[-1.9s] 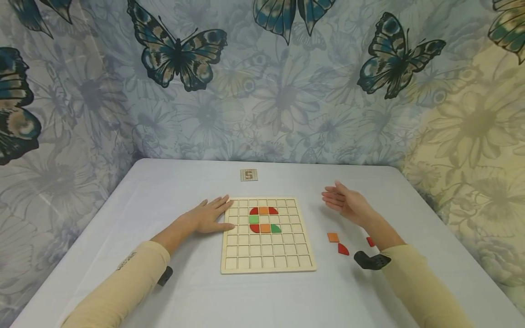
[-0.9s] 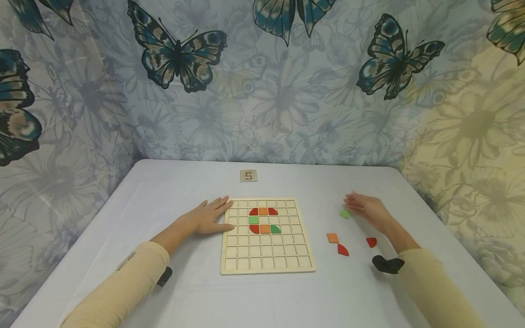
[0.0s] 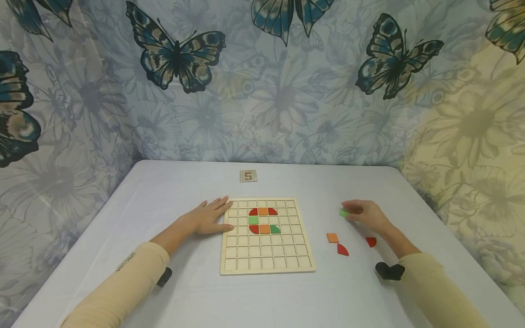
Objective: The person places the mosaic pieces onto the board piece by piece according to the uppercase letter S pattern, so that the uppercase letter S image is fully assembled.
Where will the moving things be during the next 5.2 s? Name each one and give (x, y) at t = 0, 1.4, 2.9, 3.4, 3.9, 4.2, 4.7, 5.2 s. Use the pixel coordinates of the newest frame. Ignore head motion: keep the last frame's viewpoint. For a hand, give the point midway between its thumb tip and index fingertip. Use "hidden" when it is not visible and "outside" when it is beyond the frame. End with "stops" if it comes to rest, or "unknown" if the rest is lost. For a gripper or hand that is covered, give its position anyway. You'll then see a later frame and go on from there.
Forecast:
light green square tile: (345, 213) (342, 210) (304, 226) (293, 231) (282, 235) (278, 236) stops
right hand: (352, 211) (348, 210) (310, 227) (298, 232) (288, 235) (285, 235) (284, 235) (292, 225)

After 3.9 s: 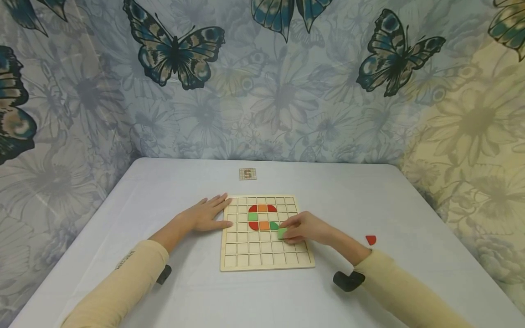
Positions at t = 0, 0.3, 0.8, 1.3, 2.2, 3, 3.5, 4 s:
right hand: (288, 233) (285, 234) (284, 234) (292, 223) (334, 207) (370, 212) (379, 219) (377, 233)

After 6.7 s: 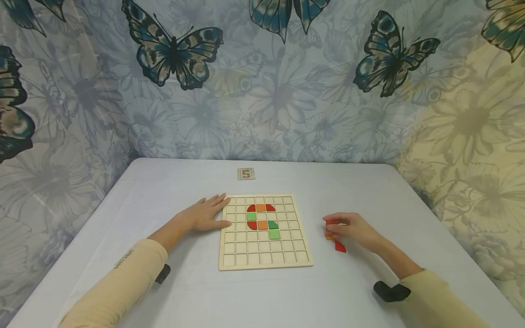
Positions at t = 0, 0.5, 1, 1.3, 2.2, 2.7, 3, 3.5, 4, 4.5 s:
red quarter-circle tile: (330, 223) (319, 227) (309, 231) (302, 233) (283, 242) (279, 243) stops
right hand: (333, 225) (323, 228) (314, 229) (308, 232) (288, 239) stops

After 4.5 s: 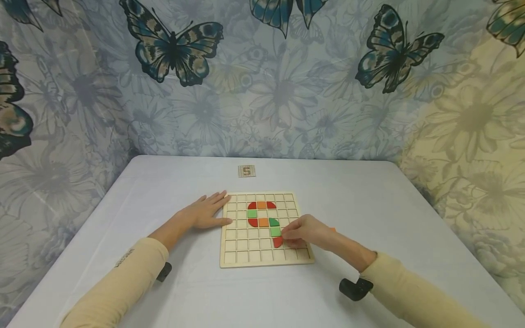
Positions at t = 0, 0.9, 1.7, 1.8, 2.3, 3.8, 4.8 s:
orange square tile: (333, 229) (333, 229) (333, 229) (333, 229) (333, 229) (333, 230) (305, 224)
right hand: (289, 238) (302, 220) (331, 208) (332, 210) (335, 213) (335, 230) (308, 221)

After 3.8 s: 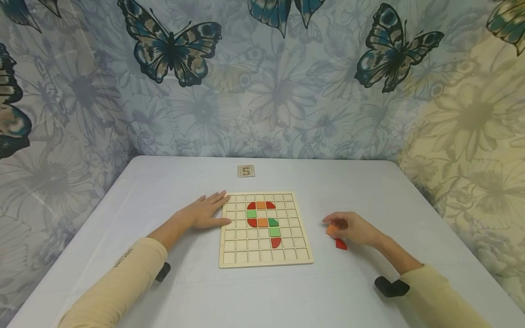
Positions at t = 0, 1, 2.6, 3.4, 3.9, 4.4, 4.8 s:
orange square tile: (332, 230) (304, 224) (265, 237) (265, 244) stops
right hand: (334, 230) (307, 221) (271, 235) (269, 242) (273, 222) (295, 213) (314, 215)

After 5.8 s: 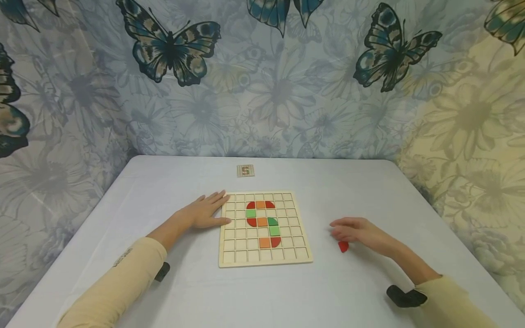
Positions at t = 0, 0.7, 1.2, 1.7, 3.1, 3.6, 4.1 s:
red quarter-circle tile: (343, 246) (345, 247) (344, 245) (334, 227) (282, 222) (265, 225) (252, 233)
right hand: (342, 228) (347, 245) (346, 244) (338, 231) (286, 218) (268, 222) (256, 229)

